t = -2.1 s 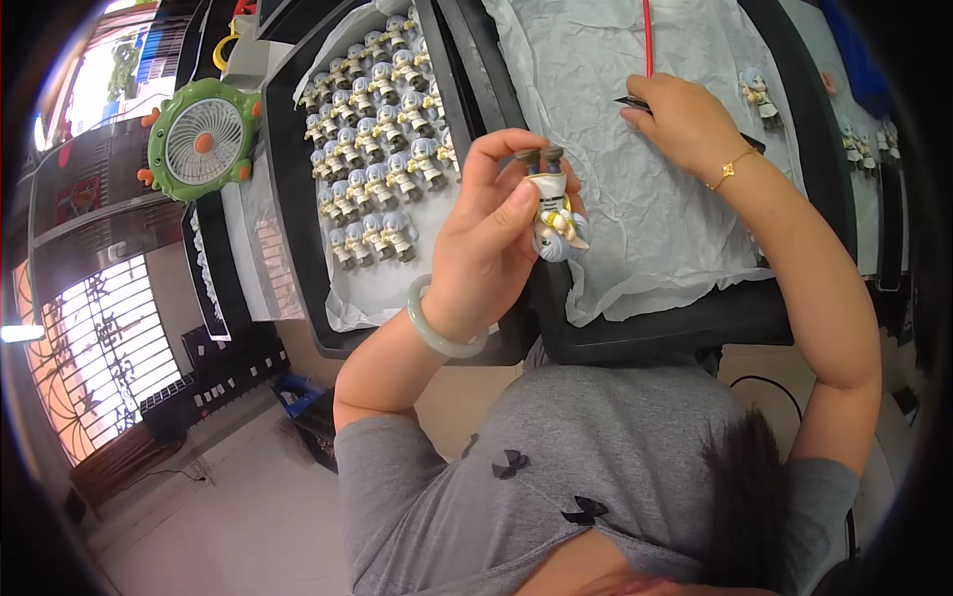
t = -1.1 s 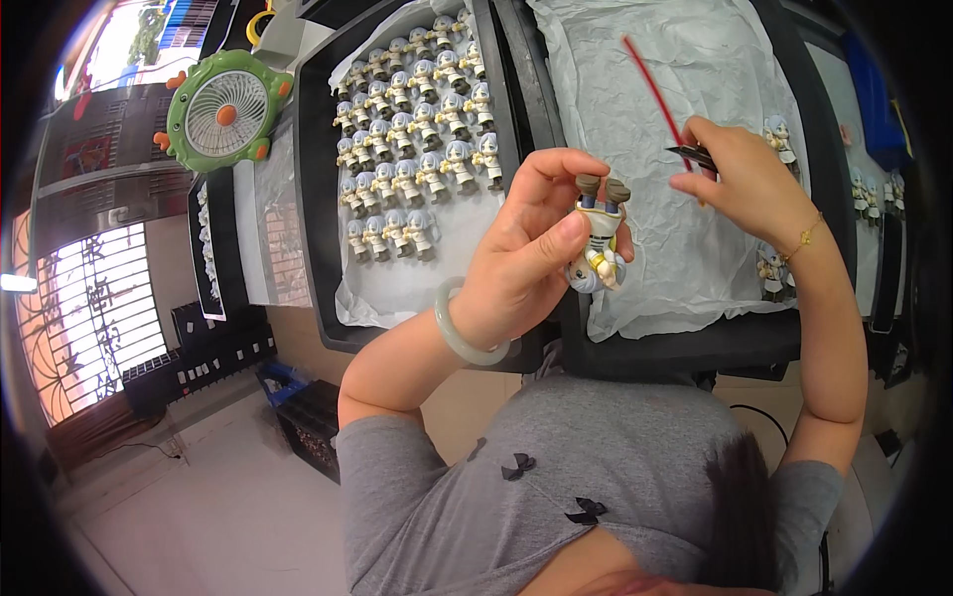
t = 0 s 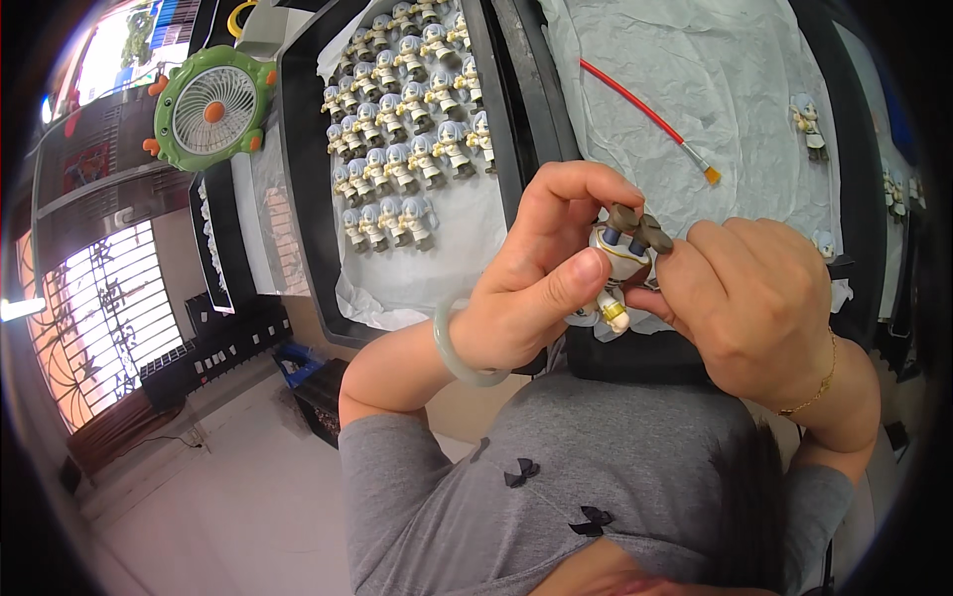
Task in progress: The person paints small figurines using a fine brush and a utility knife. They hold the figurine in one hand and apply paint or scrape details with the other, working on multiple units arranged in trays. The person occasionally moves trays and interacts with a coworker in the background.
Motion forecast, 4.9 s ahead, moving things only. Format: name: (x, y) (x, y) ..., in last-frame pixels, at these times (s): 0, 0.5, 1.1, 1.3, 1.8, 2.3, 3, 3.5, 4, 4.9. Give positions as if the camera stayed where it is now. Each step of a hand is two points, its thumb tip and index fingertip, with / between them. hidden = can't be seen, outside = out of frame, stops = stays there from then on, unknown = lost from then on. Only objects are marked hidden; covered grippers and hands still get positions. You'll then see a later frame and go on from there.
white and gold figurine: (621, 264) (624, 266) (625, 270) (625, 270) (624, 264) (599, 245) (618, 262) (626, 265) (586, 253) (611, 263)
black utility knife: (752, 268) (755, 271) (758, 275) (758, 276) (758, 280) (738, 280) (739, 287) (737, 290) (717, 276) (715, 274)
left hand: (603, 264)/(615, 177) (608, 266)/(614, 170) (610, 276)/(620, 179) (610, 276)/(615, 177) (613, 269)/(618, 173) (572, 230)/(594, 158) (604, 262)/(609, 178) (607, 276)/(611, 185) (569, 305)/(573, 195) (592, 312)/(593, 213)
right hand: (653, 297)/(696, 279) (656, 301)/(694, 276) (656, 306)/(697, 284) (656, 303)/(700, 284) (655, 302)/(700, 290) (662, 296)/(705, 285) (654, 317)/(678, 278) (667, 315)/(681, 280) (697, 296)/(695, 272) (677, 295)/(680, 284)

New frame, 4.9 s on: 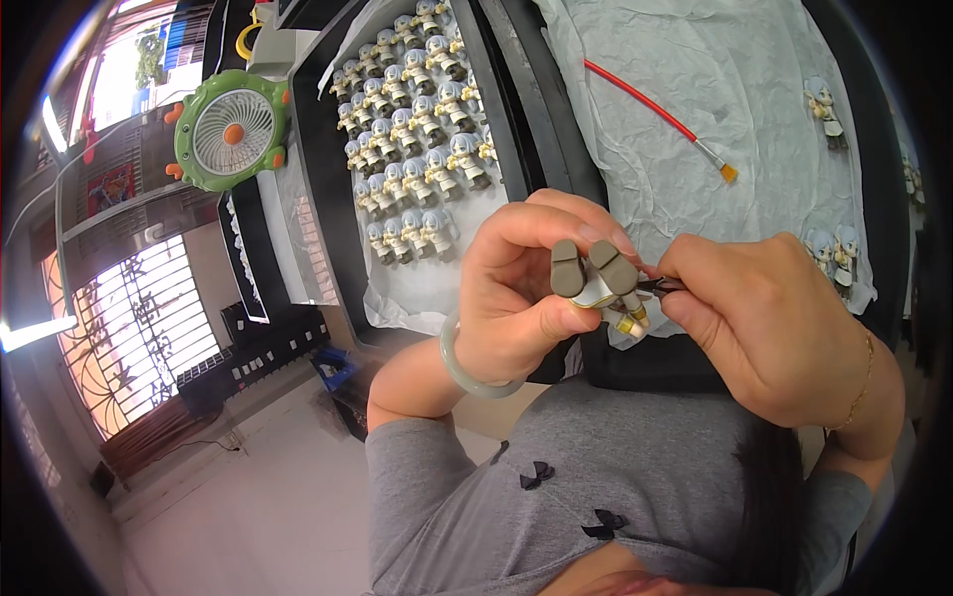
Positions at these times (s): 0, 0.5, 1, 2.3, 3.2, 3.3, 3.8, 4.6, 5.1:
white and gold figurine: (603, 286) (589, 246) (598, 257) (597, 262) (602, 268) (604, 274) (589, 251) (606, 250) (615, 245)
black utility knife: (722, 286) (724, 260) (720, 268) (721, 271) (716, 275) (720, 278) (722, 265) (725, 270) (717, 278)
left hand: (585, 335)/(584, 235) (596, 306)/(577, 185) (608, 324)/(585, 202) (601, 327)/(583, 205) (601, 331)/(585, 210) (599, 335)/(588, 215) (584, 299)/(578, 179) (601, 297)/(584, 191) (615, 289)/(589, 191)
right hand: (681, 310)/(685, 298) (718, 276)/(700, 253) (713, 285)/(688, 257) (710, 287)/(686, 265) (711, 289)/(687, 271) (707, 294)/(692, 282) (716, 278)/(696, 259) (715, 287)/(702, 237) (716, 299)/(701, 246)

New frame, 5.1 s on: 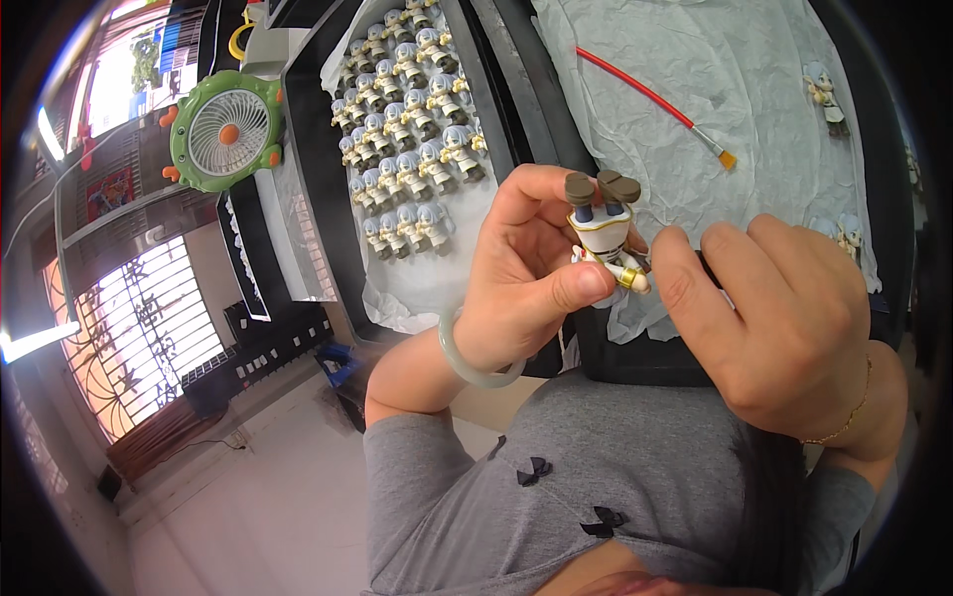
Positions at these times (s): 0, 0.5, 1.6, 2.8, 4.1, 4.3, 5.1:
white and gold figurine: (605, 238) (583, 261) (613, 217) (619, 301) (620, 294) stops
red paintbrush: (661, 101) (661, 101) (827, 85) (558, 106) stops
black utility knife: (715, 271) (726, 112) (802, 130) (883, 245) (795, 296) (795, 290) (788, 298)
left hand: (604, 284)/(578, 182) (574, 308)/(598, 186) (590, 214)/(634, 154) (630, 318)/(571, 328) (623, 320)/(592, 335) (623, 312)/(588, 331) (623, 309)/(583, 328)
right hand: (714, 293)/(697, 238) (703, 131)/(718, 102) (753, 156)/(731, 147) (851, 290)/(812, 205) (666, 354)/(689, 295) (667, 338)/(687, 295) (671, 329)/(693, 303)

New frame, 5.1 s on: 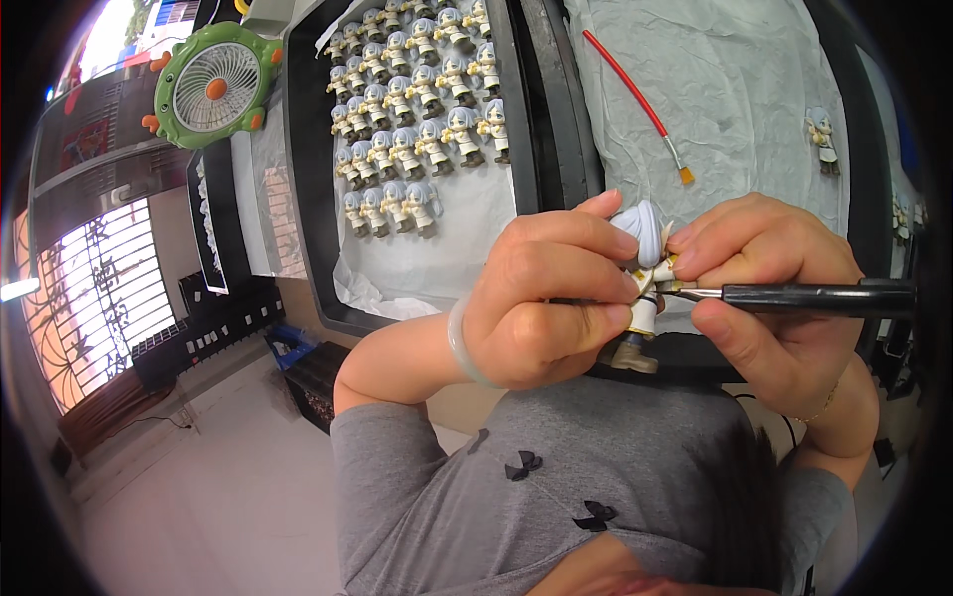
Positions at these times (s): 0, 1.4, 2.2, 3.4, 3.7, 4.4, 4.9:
white and gold figurine: (648, 285) (647, 285) (645, 288) (649, 283) (647, 290) (649, 288) (618, 271)
black utility knife: (801, 298) (792, 298) (791, 306) (791, 299) (793, 307) (796, 282) (697, 93)
left hand: (638, 301)/(616, 312) (639, 306)/(621, 316) (639, 307)/(614, 319) (641, 305)/(618, 315) (637, 308)/(618, 318) (638, 311)/(617, 313) (614, 290)/(582, 252)
right hand: (699, 319)/(718, 297) (694, 311)/(712, 298) (692, 316)/(710, 303) (697, 305)/(710, 297) (698, 312)/(715, 304) (707, 306)/(726, 287) (695, 145)/(717, 147)

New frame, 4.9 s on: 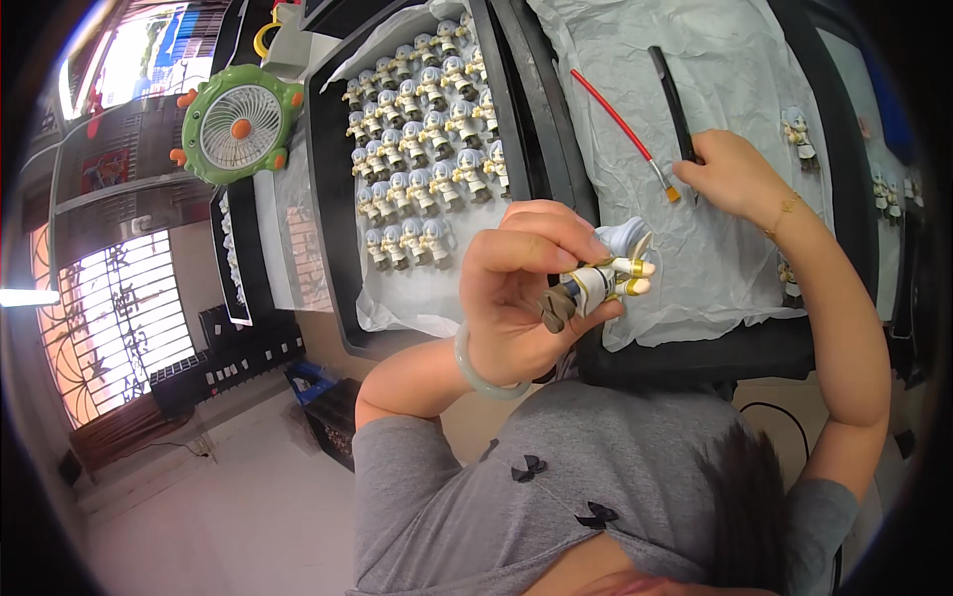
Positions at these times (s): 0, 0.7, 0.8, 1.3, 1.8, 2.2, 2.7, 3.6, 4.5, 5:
white and gold figurine: (600, 279) (623, 258) (624, 258) (624, 240) (625, 253) (634, 276) (650, 306) (492, 167) (557, 334) (535, 326)
red paintbrush: (627, 131) (804, 147) (784, 183) (799, 167) (747, 209) (745, 194) (743, 167) (813, 94) (685, 119) (572, 145)
black utility knife: (676, 116) (638, 126) (638, 126) (638, 126) (638, 126) (638, 126) (638, 126) (638, 126) (638, 126) (703, 291)
left hand: (603, 297)/(564, 262) (625, 294)/(620, 221) (629, 285)/(621, 217) (622, 271)/(609, 216) (630, 281)/(590, 252) (653, 335)/(611, 268) (658, 384)/(649, 243) (530, 236)/(469, 102) (465, 349)/(614, 267) (457, 341)/(601, 270)
right hand: (680, 165)/(701, 164) (723, 168)/(710, 164) (710, 216)/(704, 207) (706, 204)/(695, 196) (664, 243)/(631, 168) (665, 243)/(627, 182) (659, 237)/(632, 201) (800, 73)/(764, 103) (653, 125)/(672, 138) (692, 362)/(700, 266)

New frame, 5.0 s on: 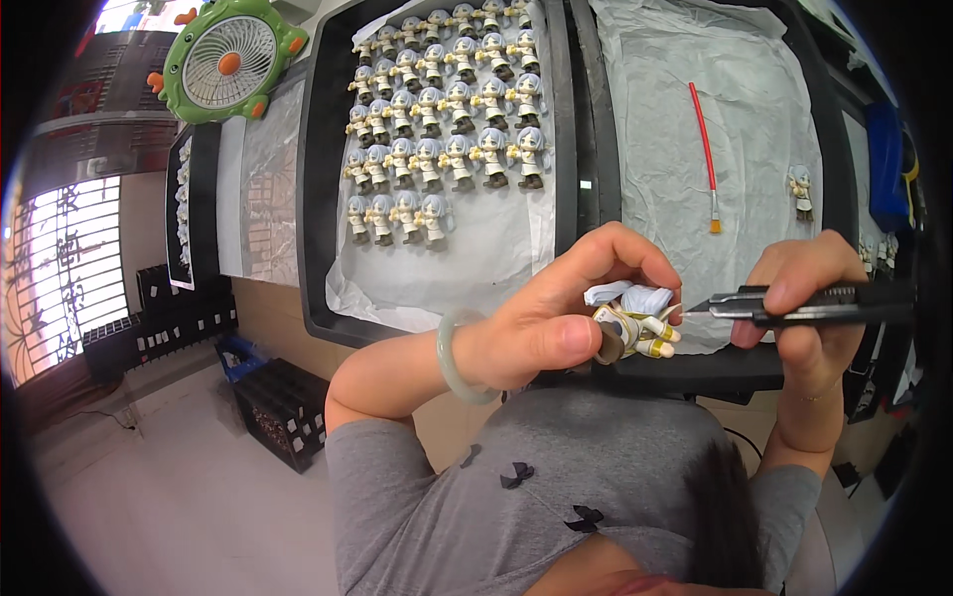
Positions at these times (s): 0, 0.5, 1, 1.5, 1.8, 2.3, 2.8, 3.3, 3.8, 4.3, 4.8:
white and gold figurine: (630, 323) (635, 314) (639, 316) (636, 311) (635, 305) (632, 308) (614, 316) (609, 316) (610, 310) stops
black utility knife: (804, 305) (777, 299) (775, 253) (774, 302) (776, 307) (765, 230) (769, 315) (761, 311) (748, 278) (760, 311) (749, 300)
left hand: (582, 333)/(671, 277) (593, 321)/(665, 283) (608, 321)/(665, 282) (612, 314)/(663, 275) (616, 304)/(656, 281) (610, 298)/(661, 279) (564, 236)/(655, 312) (569, 239)/(653, 314) (559, 244)/(653, 301) (544, 232)/(652, 301) (549, 236)/(656, 300)
right hand: (785, 362)/(775, 286) (749, 348)/(739, 281) (749, 288)/(730, 264) (726, 347)/(735, 287) (706, 342)/(724, 293) (756, 238)/(733, 245) (731, 346)/(727, 300) (725, 342)/(716, 296) (729, 301)/(717, 262) (716, 337)/(714, 291) (709, 325)/(708, 279)

